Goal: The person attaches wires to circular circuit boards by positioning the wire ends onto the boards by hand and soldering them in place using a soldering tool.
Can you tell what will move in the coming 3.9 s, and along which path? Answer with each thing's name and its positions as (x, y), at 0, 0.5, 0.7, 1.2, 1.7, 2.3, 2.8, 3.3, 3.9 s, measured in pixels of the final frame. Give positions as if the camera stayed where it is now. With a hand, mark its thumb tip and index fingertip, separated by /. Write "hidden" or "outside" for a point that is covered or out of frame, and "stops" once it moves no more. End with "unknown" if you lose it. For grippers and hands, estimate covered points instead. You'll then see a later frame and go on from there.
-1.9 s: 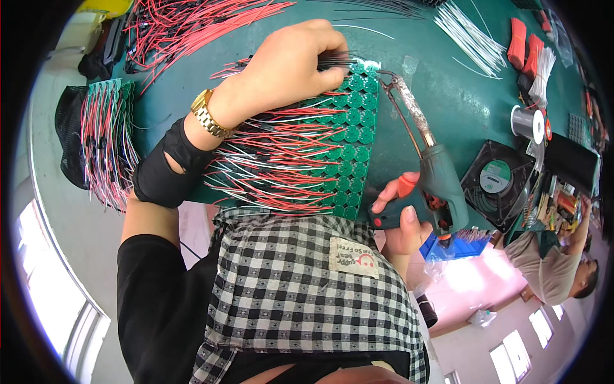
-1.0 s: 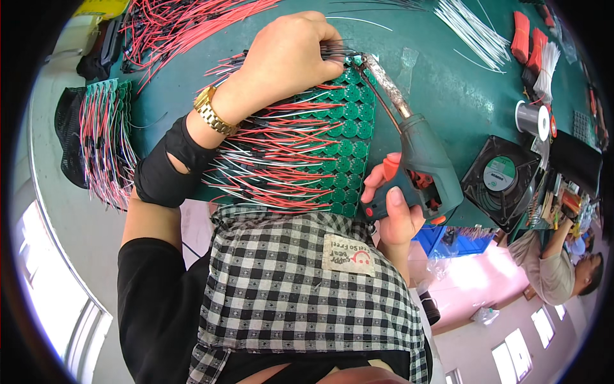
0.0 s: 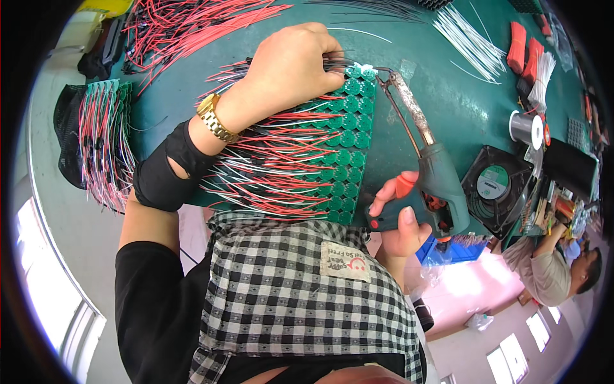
green soldering gun with orange trigger: (437, 171) (457, 203) (463, 215) (447, 201) (446, 200) (421, 183) (418, 175) (415, 173) (453, 200)
bunch of short black wires: (334, 63) (334, 61) (332, 56) (329, 39) (325, 7) (331, 68) (333, 76) stops
left hand: (329, 70)/(331, 56) (330, 67)/(331, 53) (329, 62)/(328, 49) (329, 45)/(327, 32) (322, 11)/(335, 5) (334, 72)/(336, 63) (331, 76)/(336, 69) stops
right hand: (406, 208)/(408, 170) (428, 237)/(429, 198) (432, 251)/(436, 207) (413, 240)/(417, 197) (411, 239)/(417, 197) (382, 226)/(390, 180) (384, 221)/(387, 181) (376, 217)/(380, 184) (414, 234)/(424, 191)

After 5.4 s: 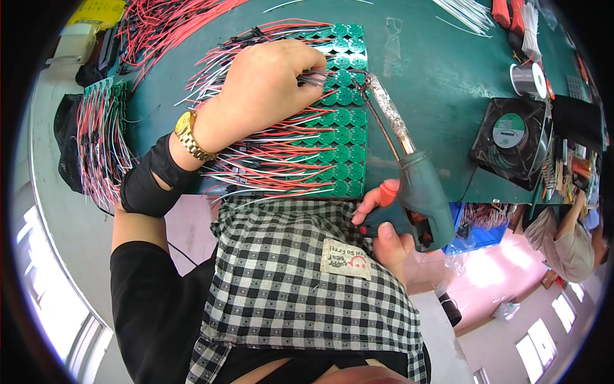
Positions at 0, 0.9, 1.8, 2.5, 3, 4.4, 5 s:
green soldering gun with orange trigger: (418, 178) (415, 179) (429, 197) (417, 197) (409, 200) (413, 201) (414, 210)
bunch of short black wires: (310, 78) (322, 79) (320, 65) (322, 98) (314, 95) (312, 92) (305, 113)
left hand: (314, 75)/(319, 67) (318, 81)/(323, 66) (318, 67)/(322, 57) (321, 91)/(330, 86) (317, 94)/(314, 89) (317, 90)/(311, 85) (321, 104)/(328, 95)
right hand: (383, 228)/(388, 178) (377, 225)/(386, 186) (387, 231)/(403, 187) (377, 234)/(389, 188) (378, 232)/(386, 191) (375, 232)/(387, 194) (378, 235)/(388, 204)

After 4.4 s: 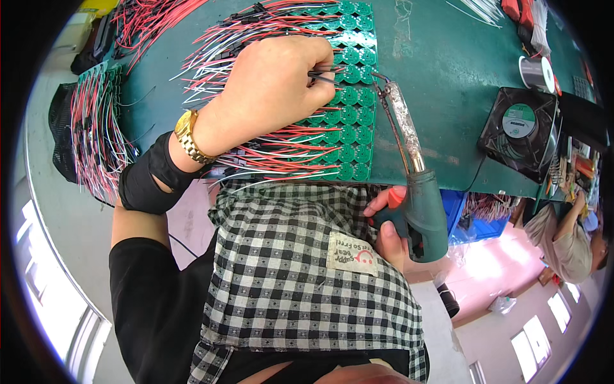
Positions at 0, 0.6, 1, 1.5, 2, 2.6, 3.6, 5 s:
green soldering gun with orange trigger: (423, 193) (423, 202) (417, 202) (406, 200) (419, 204) (418, 207) (403, 212) (411, 223)
bunch of short black wires: (319, 75) (313, 96) (317, 109) (316, 110) (315, 109) (313, 103) (314, 118) (320, 132)
left hand: (325, 73)/(318, 67) (330, 87)/(338, 78) (318, 95)/(321, 90) (315, 95)/(318, 89) (316, 96)/(319, 89) (325, 96)/(325, 89) (316, 108)/(317, 104) (319, 121)/(320, 120)
right hand: (383, 225)/(396, 185) (386, 227)/(397, 195) (386, 230)/(387, 203) (378, 230)/(373, 208) (383, 228)/(385, 208) (383, 231)/(386, 207) (370, 243)/(378, 215) (377, 251)/(387, 219)

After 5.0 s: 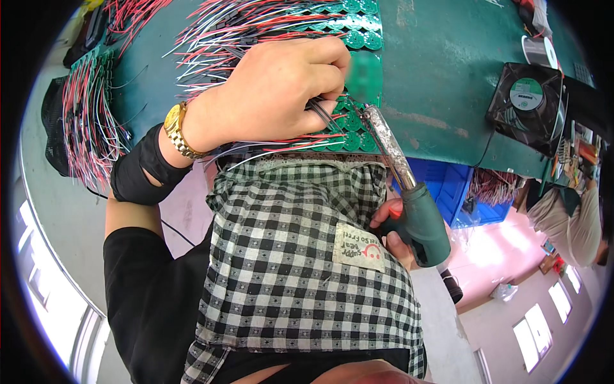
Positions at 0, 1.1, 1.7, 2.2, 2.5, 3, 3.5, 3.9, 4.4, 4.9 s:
green soldering gun with orange trigger: (420, 206) (430, 206) (431, 206) (425, 213) (422, 215) (409, 214) (420, 217) (423, 216) (411, 222) (411, 224)
bunch of short black wires: (319, 108) (320, 108) (308, 98) (326, 106) (304, 121) (305, 126) (300, 128) (302, 127) (310, 144) (310, 148)
left hand: (318, 97)/(319, 95) (321, 98)/(320, 94) (329, 90)/(337, 75) (321, 113)/(326, 104) (316, 115)/(313, 112) (315, 118)/(311, 115) (310, 119)/(307, 116) (312, 118)/(313, 116) (312, 134)/(318, 130) (312, 134)/(317, 132)
right hand: (384, 237)/(394, 202) (392, 231)/(397, 199) (395, 232)/(405, 194) (393, 235)/(390, 207) (391, 241)/(389, 210) (384, 236)/(382, 217) (386, 243)/(395, 205) (394, 244)/(390, 212) (389, 251)/(390, 219) (380, 255)/(387, 226)

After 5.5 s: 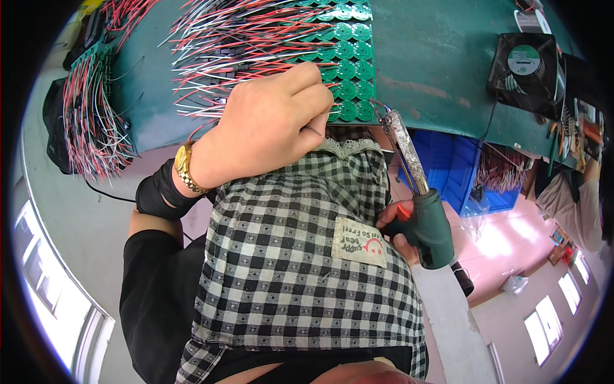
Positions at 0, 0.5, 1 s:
bunch of short black wires: (310, 128) (330, 127) (329, 123)
left hand: (308, 110)/(317, 107) (327, 110)/(338, 107) (325, 108)/(332, 106)

